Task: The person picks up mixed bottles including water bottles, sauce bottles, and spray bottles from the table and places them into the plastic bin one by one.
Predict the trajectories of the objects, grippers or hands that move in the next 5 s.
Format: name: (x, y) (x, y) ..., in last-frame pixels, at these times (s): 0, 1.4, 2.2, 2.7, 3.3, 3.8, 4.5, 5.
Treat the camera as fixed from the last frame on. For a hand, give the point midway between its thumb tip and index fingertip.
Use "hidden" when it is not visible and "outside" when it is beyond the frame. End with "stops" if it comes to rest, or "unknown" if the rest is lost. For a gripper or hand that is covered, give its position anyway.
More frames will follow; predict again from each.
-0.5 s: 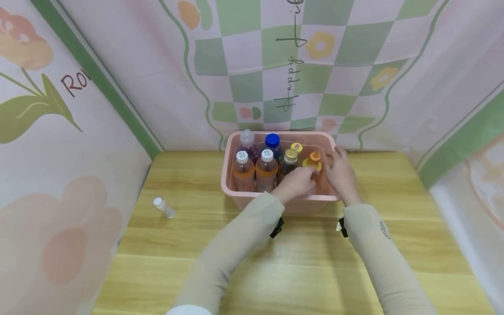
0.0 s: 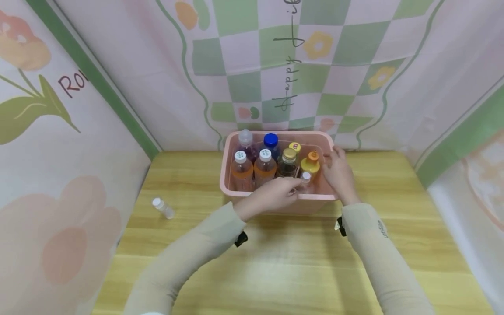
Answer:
small clear bottle with white cap: (163, 207) (163, 207) (163, 207) (163, 207) (165, 208) (169, 206) (179, 191) (187, 176)
left hand: (313, 190) (211, 172) (179, 184) (176, 192) (175, 196) (175, 192) (183, 176) (190, 160)

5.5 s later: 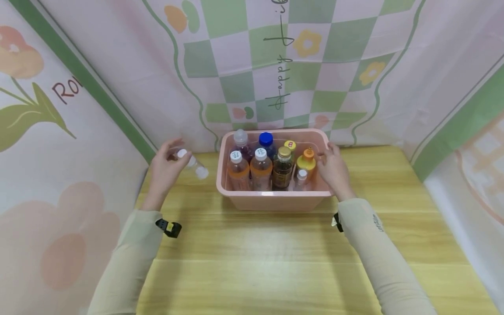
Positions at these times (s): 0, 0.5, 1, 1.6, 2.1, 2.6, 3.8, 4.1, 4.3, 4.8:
small clear bottle with white cap: (194, 164) (219, 157) (255, 158) (291, 164) (302, 173) (303, 180) (305, 183) stops
left hand: (198, 146) (226, 138) (271, 139) (313, 146) (326, 157) (325, 169) (322, 174) stops

